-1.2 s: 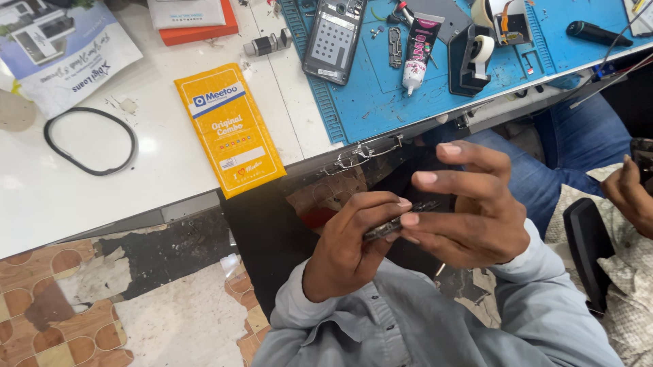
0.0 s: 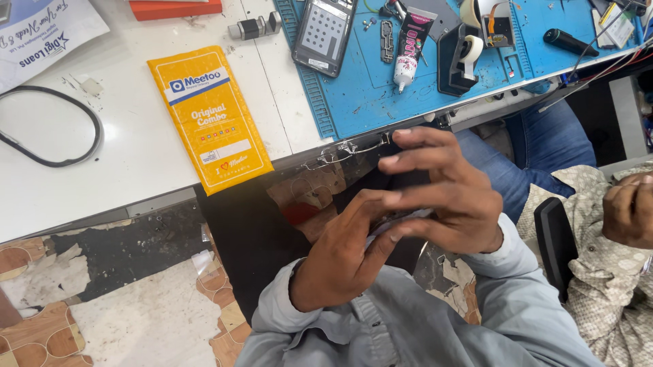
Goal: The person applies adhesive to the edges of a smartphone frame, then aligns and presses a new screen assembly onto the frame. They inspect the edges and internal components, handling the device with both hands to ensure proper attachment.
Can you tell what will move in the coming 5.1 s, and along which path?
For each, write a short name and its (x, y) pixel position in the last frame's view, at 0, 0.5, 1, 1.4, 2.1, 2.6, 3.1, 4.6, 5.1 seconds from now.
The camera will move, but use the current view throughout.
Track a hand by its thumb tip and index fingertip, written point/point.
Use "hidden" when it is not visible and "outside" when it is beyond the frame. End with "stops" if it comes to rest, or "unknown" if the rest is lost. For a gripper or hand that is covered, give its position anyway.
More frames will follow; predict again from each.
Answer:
smartphone frame with new screen: (400, 219) (386, 220) (385, 229) (383, 226) (382, 226) (382, 227) (382, 227) (383, 226) (356, 183)
left hand: (402, 232)/(400, 204) (391, 230)/(390, 205) (390, 238)/(391, 215) (390, 236)/(391, 214) (392, 233)/(388, 215) (393, 236)/(387, 216) (390, 235)/(387, 219) (377, 214)/(381, 197) (358, 170)/(352, 154)
right hand: (390, 237)/(391, 196) (391, 216)/(407, 209) (387, 241)/(401, 243) (387, 237)/(400, 236) (388, 235)/(401, 235) (388, 235)/(402, 234) (388, 235)/(402, 232) (422, 185)/(401, 175) (373, 226)/(361, 210)

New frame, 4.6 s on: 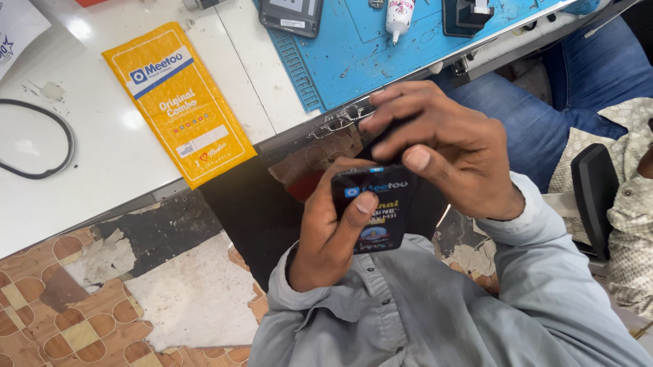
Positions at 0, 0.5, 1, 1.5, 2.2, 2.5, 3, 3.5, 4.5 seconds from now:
smartphone frame with new screen: (373, 207) (349, 155) (414, 155) (429, 171) (515, 138) (519, 116) (522, 81) (513, 1) (427, 34)
pink and black glue tube: (400, 12) (400, 12) (400, 12) (400, 12) (400, 12) (400, 12) outside outside (237, 7)
yellow Meetoo packet: (180, 104) (180, 104) (180, 104) (180, 104) (180, 104) (180, 104) (180, 104) (180, 104) (187, 86)
left hand: (366, 194)/(374, 171) (344, 144)/(341, 124) (408, 208)/(367, 134) (438, 189)/(409, 144) (462, 135)/(446, 75) (431, 19)/outside outside (290, 19)/outside (333, 96)/(316, 37)
right hand: (411, 160)/(390, 146) (375, 200)/(362, 182) (419, 177)/(423, 163) (451, 196)/(477, 165) (540, 160)/(531, 141) (540, 142)/(533, 126) (542, 114)/(539, 98) (531, 46)/(533, 29) (467, 36)/(453, 14)

